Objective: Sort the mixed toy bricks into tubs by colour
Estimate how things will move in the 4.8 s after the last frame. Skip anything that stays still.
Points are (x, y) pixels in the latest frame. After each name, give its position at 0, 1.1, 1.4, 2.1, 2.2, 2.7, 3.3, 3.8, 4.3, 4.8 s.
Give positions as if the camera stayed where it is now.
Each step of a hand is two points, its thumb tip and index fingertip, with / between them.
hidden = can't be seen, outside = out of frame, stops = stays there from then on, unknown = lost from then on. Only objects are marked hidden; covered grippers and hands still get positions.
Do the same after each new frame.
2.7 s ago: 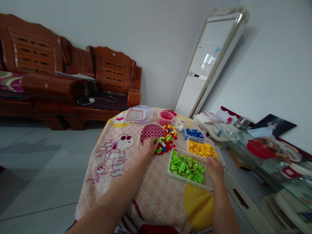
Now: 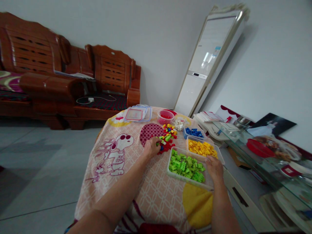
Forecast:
left hand: (158, 146)/(162, 142) (164, 145)/(168, 144) (152, 141)/(154, 139) (164, 144)/(167, 142) (169, 148)/(173, 146) (173, 155)/(178, 151) (154, 143)/(151, 143) (153, 142)/(154, 142) (178, 158)/(181, 155) (163, 144)/(166, 142)

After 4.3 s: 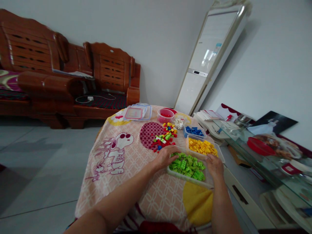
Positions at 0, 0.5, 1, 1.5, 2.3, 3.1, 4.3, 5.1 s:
left hand: (179, 157)/(181, 154) (163, 143)/(166, 140) (164, 142)/(164, 142) (159, 142)/(162, 138) (173, 151)/(176, 147) (153, 139)/(155, 138) (169, 148)/(172, 147) (160, 141)/(164, 139)

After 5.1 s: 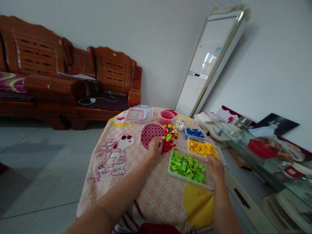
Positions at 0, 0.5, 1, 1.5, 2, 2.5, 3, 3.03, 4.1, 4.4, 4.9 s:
lime green brick: (169, 138) (169, 138) (169, 138) (169, 138) (169, 138) (169, 138) (169, 138) (169, 138) (169, 138) (170, 145) hidden
left hand: (161, 143)/(164, 141) (159, 139)/(161, 139) (158, 140)/(161, 138) (180, 157)/(183, 157) (173, 148)/(177, 146) (165, 145)/(167, 139) (165, 145)/(167, 139) (165, 145)/(167, 139) (170, 147)/(172, 145) (168, 147)/(171, 144) (170, 145)/(172, 142)

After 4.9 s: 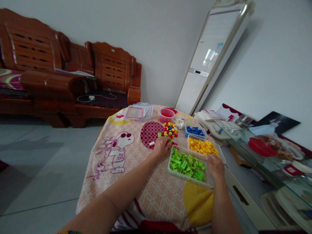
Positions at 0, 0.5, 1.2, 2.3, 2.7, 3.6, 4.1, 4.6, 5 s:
clear tub of green bricks: (190, 166) (190, 166) (190, 166) (190, 166) (190, 166) (202, 171) (207, 174) (211, 178) (211, 178)
light green square brick: (159, 135) (159, 135) (160, 135) (174, 152) hidden hidden hidden hidden hidden
left hand: (170, 143)/(172, 140) (176, 150)/(178, 146) (165, 141)/(164, 140) (178, 154)/(180, 153) (177, 153)/(179, 147) (186, 165)/(189, 156) (189, 170)/(194, 159) (171, 156)/(177, 146) (167, 149)/(167, 137)
right hand: (207, 158)/(206, 156) (208, 158)/(206, 156) (207, 158)/(206, 156) (208, 158)/(205, 156) (210, 161)/(206, 155) (224, 168)/(224, 161) (227, 168)/(228, 163) (196, 156)/(195, 148) (171, 153)/(176, 144)

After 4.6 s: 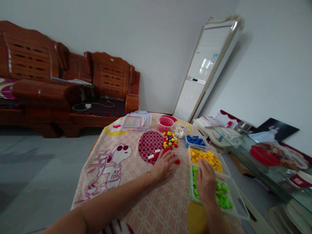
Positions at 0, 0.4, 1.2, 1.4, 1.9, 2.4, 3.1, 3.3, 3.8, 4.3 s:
pile of mostly red loose bricks: (165, 154) (168, 155) (169, 149) (165, 149) stops
left hand: (172, 171)/(178, 158) (167, 162)/(167, 149) (164, 140)/(163, 134) (165, 159)/(162, 142) (162, 142)/(163, 136) (161, 135)/(162, 136) (162, 130)/(163, 130) (163, 126)/(163, 125) (162, 129)/(165, 125) (163, 130)/(165, 130)
right hand: (200, 170)/(197, 161) (172, 166)/(176, 156) (179, 141)/(179, 139) (180, 139)/(178, 138) (175, 138)/(174, 141) stops

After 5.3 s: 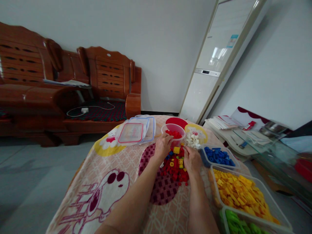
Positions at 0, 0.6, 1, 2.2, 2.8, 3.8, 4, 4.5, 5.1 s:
left hand: (172, 140)/(174, 138) (172, 140)/(174, 140) (173, 141)/(174, 141) (170, 139)/(171, 140) (179, 152)/(185, 151) (174, 160)/(176, 159) (172, 162)/(176, 163) (167, 141)/(173, 138) (168, 137)/(169, 131)
right hand: (187, 150)/(183, 147) (181, 148)/(182, 148) (181, 148)/(181, 149) (198, 155)/(195, 152) (191, 151)/(190, 154) stops

